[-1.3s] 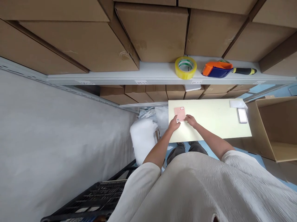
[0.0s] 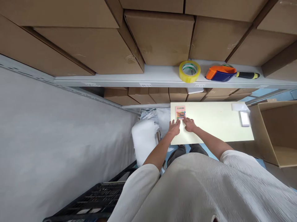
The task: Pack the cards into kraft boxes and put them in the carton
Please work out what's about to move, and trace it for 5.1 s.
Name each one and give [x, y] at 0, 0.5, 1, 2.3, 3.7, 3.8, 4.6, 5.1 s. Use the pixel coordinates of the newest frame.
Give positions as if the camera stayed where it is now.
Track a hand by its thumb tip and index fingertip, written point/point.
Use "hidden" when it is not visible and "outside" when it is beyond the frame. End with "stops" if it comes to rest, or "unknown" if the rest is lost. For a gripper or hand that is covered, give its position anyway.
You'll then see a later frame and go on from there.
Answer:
black and yellow utility knife: [247, 75] [247, 75] [247, 75] [242, 76] [234, 117] [234, 118] [235, 120] [236, 122]
left hand: [178, 129]/[181, 121] [176, 126]/[177, 117] [177, 127]/[178, 117] [210, 124]/[210, 117] [218, 125]/[218, 120] [218, 125]/[218, 120] [214, 123]/[213, 118] [206, 120]/[205, 116]
right hand: [186, 127]/[182, 120] [182, 126]/[178, 117] [189, 127]/[185, 117] [249, 82]/[247, 77] [235, 122]/[235, 121] [234, 123]/[234, 121] [234, 109]/[232, 107] [229, 82]/[228, 72]

